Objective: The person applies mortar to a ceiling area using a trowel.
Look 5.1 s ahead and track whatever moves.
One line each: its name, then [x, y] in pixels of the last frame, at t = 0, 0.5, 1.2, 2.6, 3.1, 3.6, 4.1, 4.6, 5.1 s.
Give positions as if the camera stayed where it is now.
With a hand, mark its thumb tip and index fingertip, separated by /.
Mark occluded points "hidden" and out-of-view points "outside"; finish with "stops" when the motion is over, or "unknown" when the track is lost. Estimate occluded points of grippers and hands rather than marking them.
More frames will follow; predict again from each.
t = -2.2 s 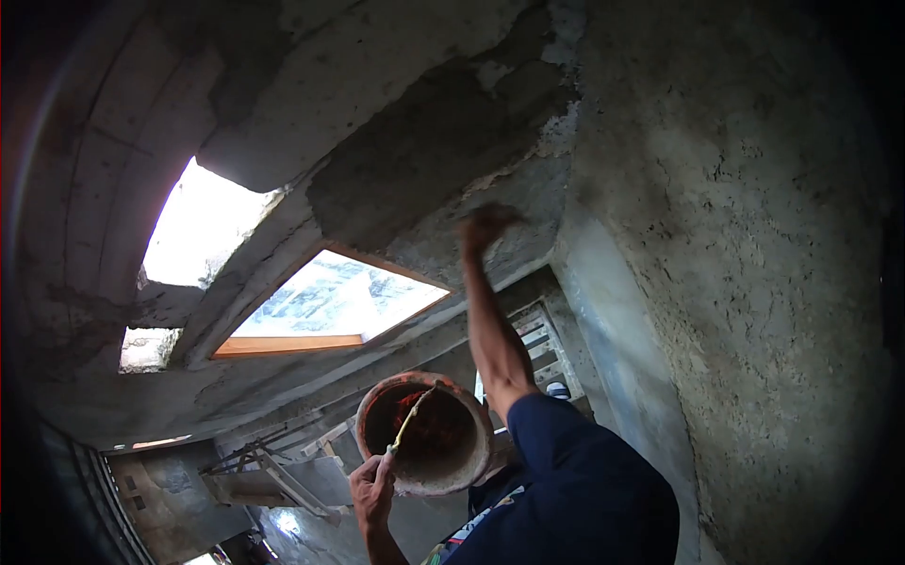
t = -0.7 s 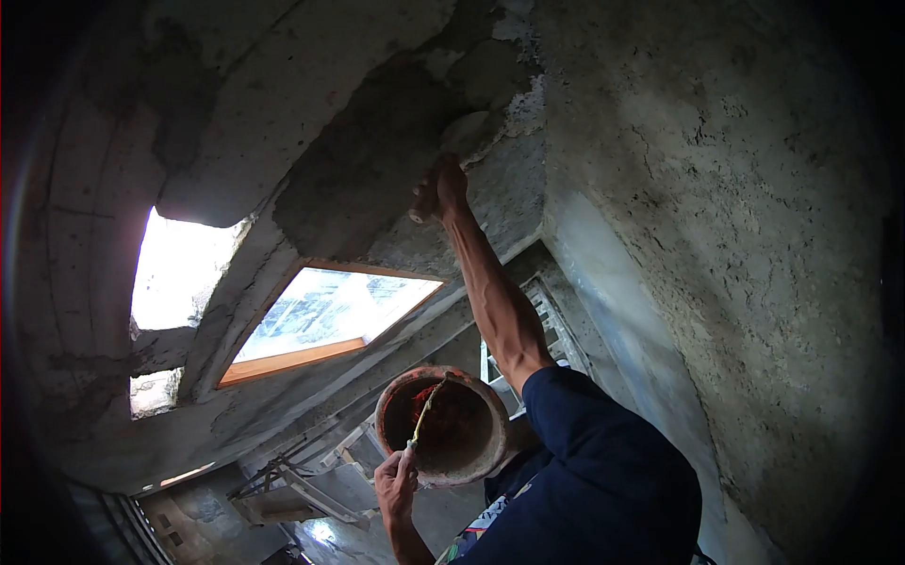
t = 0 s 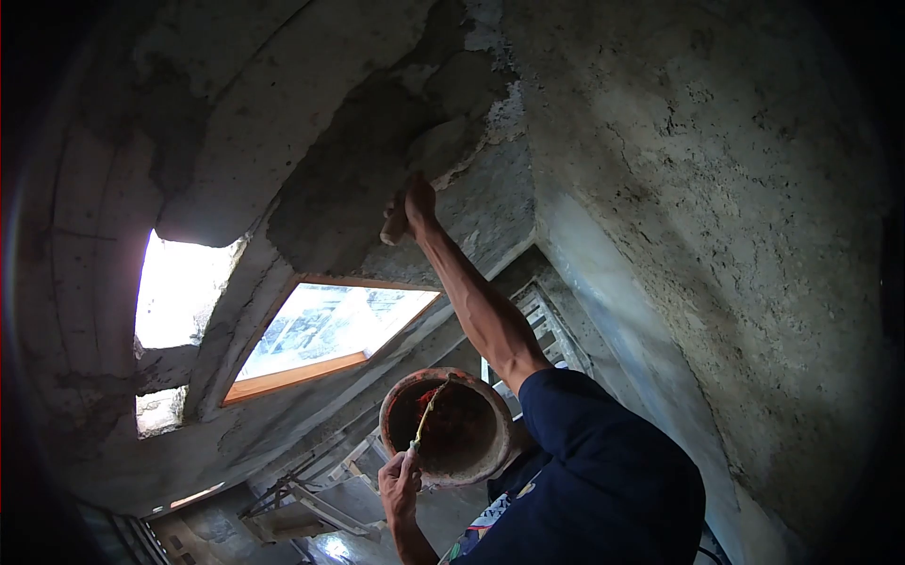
orange mortar bucket: [447, 427] [450, 424] [451, 425] [435, 458] [429, 486] [429, 497] stops
trowel with wooden handle: [428, 167] [444, 169] [414, 186] [516, 419] [485, 424] [461, 423] [448, 434] [454, 421] [486, 438]
left hand: [408, 451]/[415, 468] [412, 449]/[418, 468] [416, 447]/[422, 466] [411, 452]/[425, 469] [403, 471]/[423, 482] [405, 481]/[421, 489] [393, 475]/[409, 472] [407, 480]/[419, 470] [394, 470]/[400, 457]
right hand: [418, 171]/[402, 181] [439, 173]/[422, 182] [406, 200]/[393, 215] [580, 429]/[565, 404] [495, 426]/[499, 419] [471, 421]/[471, 407] [474, 437]/[471, 425] [476, 424]/[475, 415] [488, 432]/[495, 426]

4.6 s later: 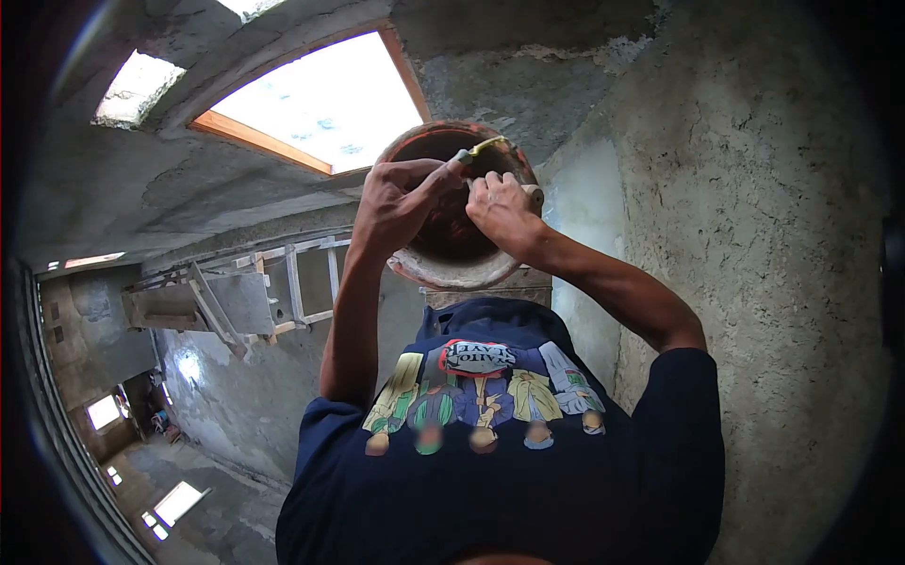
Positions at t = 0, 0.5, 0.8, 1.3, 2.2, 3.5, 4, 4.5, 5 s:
orange mortar bucket: [452, 212] [448, 218] [459, 223] [461, 200] [467, 183] [459, 231] [486, 206] [478, 192] [466, 192]
trowel with wooden handle: [464, 198] [477, 237] [496, 211] [481, 227] [456, 230] [491, 261] [456, 240] [462, 187] [497, 189]
left hand: [454, 167]/[454, 180] [441, 155]/[439, 159] [483, 177]/[475, 168] [500, 163]/[488, 161] [468, 140]/[464, 154] [519, 201]/[517, 192] [479, 177]/[495, 188] [407, 124]/[427, 130] [421, 135]/[439, 142]
right hand: [485, 211]/[485, 204] [485, 229]/[491, 230] [514, 212]/[517, 212] [497, 240]/[501, 237] [503, 262]/[493, 234] [509, 269]/[507, 256] [463, 261]/[472, 251] [514, 237]/[526, 214] [535, 249]/[546, 229]

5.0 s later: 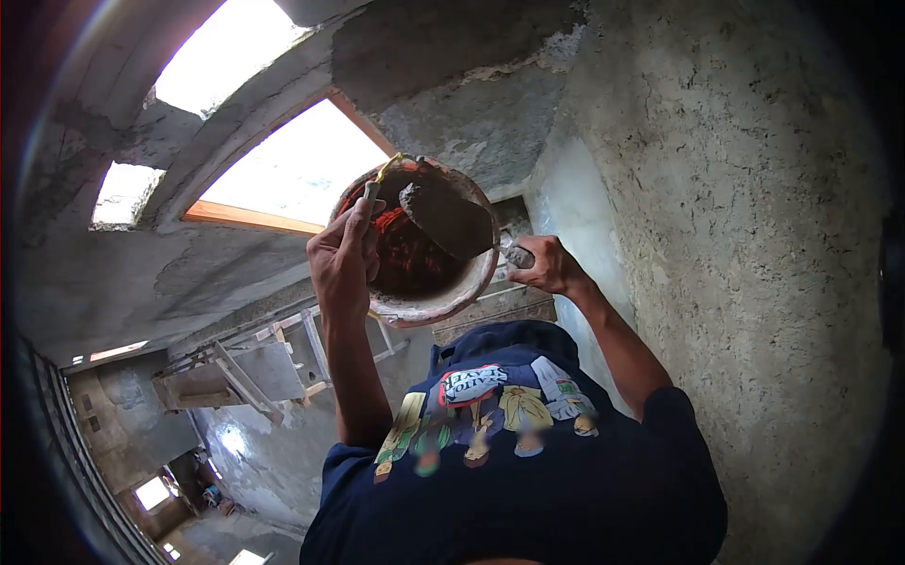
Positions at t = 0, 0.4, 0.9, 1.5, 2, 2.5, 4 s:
orange mortar bucket: [413, 246] [404, 243] [411, 247] [410, 243] [395, 237] [407, 232] [432, 228]
trowel with wooden handle: [461, 226] [467, 224] [594, 136] [652, 143] [509, 72] [532, 88] [500, 59]
left hand: [359, 207]/[379, 207] [350, 208]/[367, 208] [366, 218]/[381, 224] [374, 237]/[374, 263] [339, 244]/[341, 280] [356, 238]/[355, 273] [381, 235]/[379, 267]
right hand: [509, 274]/[517, 251] [511, 273]/[515, 251] [578, 189]/[573, 177] [595, 85]/[623, 103] [455, 71]/[478, 72] [507, 100]/[513, 104] [482, 65]/[471, 68]

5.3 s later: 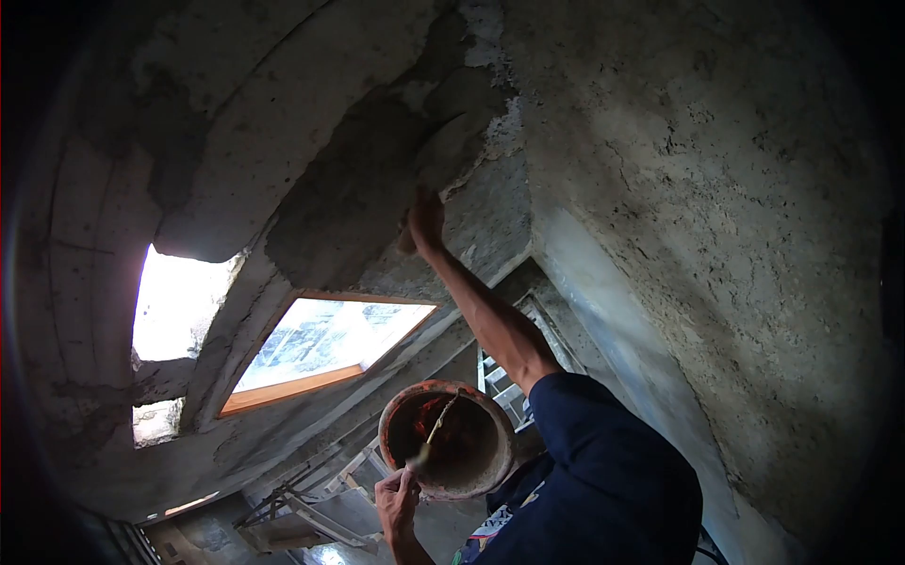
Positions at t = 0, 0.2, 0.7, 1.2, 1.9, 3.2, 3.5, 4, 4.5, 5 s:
trowel with wooden handle: [440, 162] [436, 174] [428, 174] [444, 161] [460, 169] [436, 160] [412, 176] [433, 166] [416, 190] [433, 160]
left hand: [409, 463]/[416, 484] [412, 463]/[419, 485] [411, 461]/[420, 483] [414, 464]/[418, 486] [415, 464]/[423, 485] [420, 460]/[429, 479] [420, 461]/[430, 482] [418, 466]/[431, 482] [419, 464]/[432, 481] [423, 461]/[436, 477]
right hand: [419, 184]/[414, 193] [423, 199]/[416, 211] [403, 193]/[398, 203] [426, 183]/[418, 190] [441, 195]/[439, 197] [419, 185]/[413, 192] [393, 200]/[392, 206] [413, 192]/[410, 196] [396, 218]/[392, 220] [412, 191]/[407, 198]

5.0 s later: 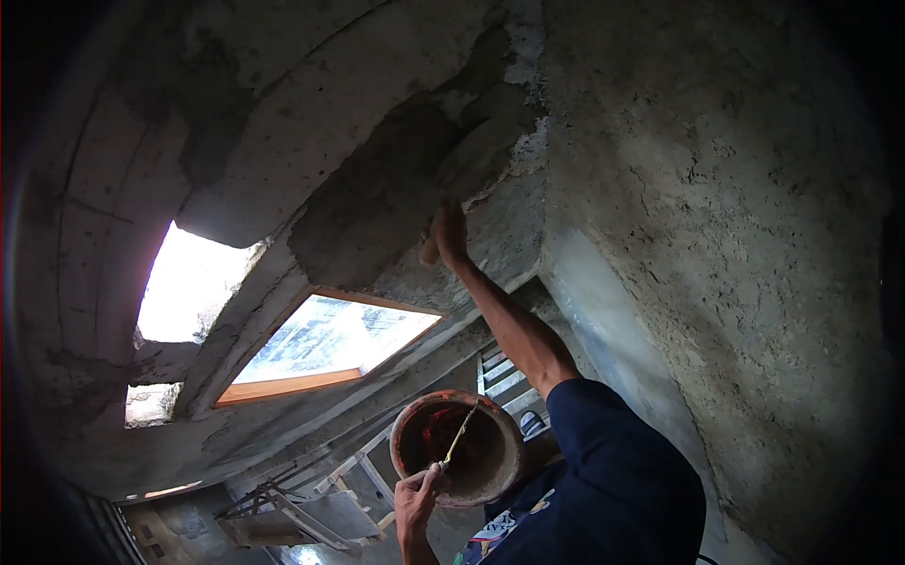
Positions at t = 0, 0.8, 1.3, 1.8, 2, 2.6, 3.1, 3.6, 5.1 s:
orange mortar bucket: [457, 448] [455, 450] [453, 462] [468, 482] [481, 486] [492, 478] [503, 448] [509, 456] [464, 485]
trowel with wooden handle: [465, 169] [435, 184] [457, 264] [582, 383] [566, 448] [546, 437] [544, 432] [529, 426] [499, 460]
left hand: [433, 465]/[444, 482] [433, 468]/[443, 484] [437, 475]/[448, 488] [472, 483]/[472, 485] [484, 477]/[486, 484] [443, 462]/[439, 459] [449, 446]/[435, 446] [460, 452]/[456, 438] [395, 486]/[385, 470]
right hand: [442, 198]/[436, 205] [413, 209]/[412, 211] [456, 311]/[462, 297] [626, 435]/[631, 406] [619, 470]/[624, 443] [573, 458]/[576, 445] [576, 454]/[577, 437] [534, 450]/[538, 427] [532, 468]/[510, 451]

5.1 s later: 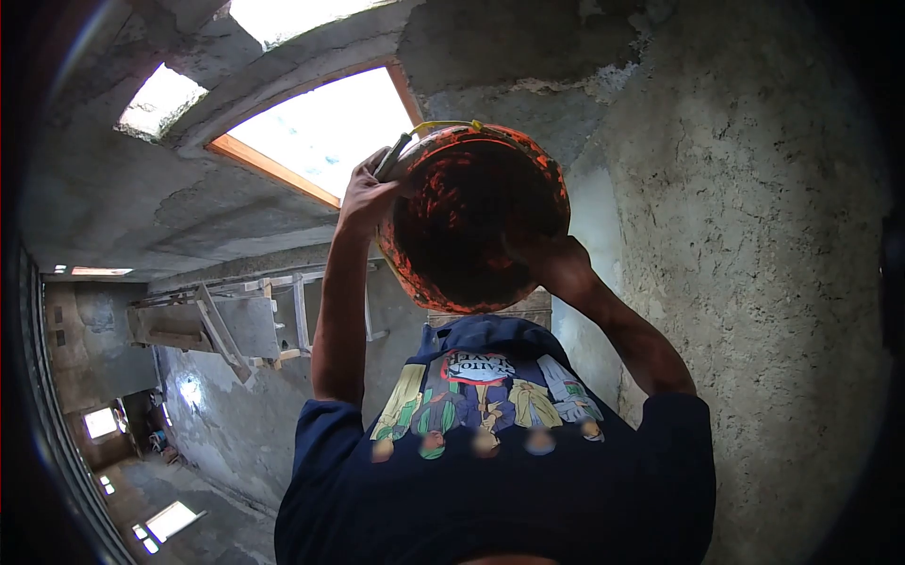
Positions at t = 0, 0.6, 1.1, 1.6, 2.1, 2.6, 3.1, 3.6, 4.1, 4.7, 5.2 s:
orange mortar bucket: [472, 218] [471, 217] [471, 216] [468, 212] [467, 210] [470, 210] [471, 206] [478, 209] [491, 186] [494, 191] [502, 189]
trowel with wooden handle: [498, 234] [510, 221] [517, 211] [515, 213] [513, 218] [514, 224] [513, 222] [526, 220] [504, 222] [519, 194] [518, 190]
left hand: [409, 186]/[411, 164] [407, 188]/[410, 169] [405, 187]/[408, 166] [407, 185]/[404, 169] [405, 184]/[402, 168] [412, 185]/[408, 171] [414, 181]/[403, 173] [423, 181]/[416, 174] [430, 166]/[423, 164] [435, 170]/[419, 169] [440, 167]/[425, 166]
right hand: [525, 255]/[510, 232] [537, 248]/[516, 223] [541, 244]/[524, 215] [544, 247]/[529, 213] [536, 247]/[523, 213] [535, 255]/[529, 222] [532, 255]/[525, 224] [541, 248]/[535, 221] [503, 248]/[504, 222] [524, 219]/[529, 192] [531, 221]/[543, 189]

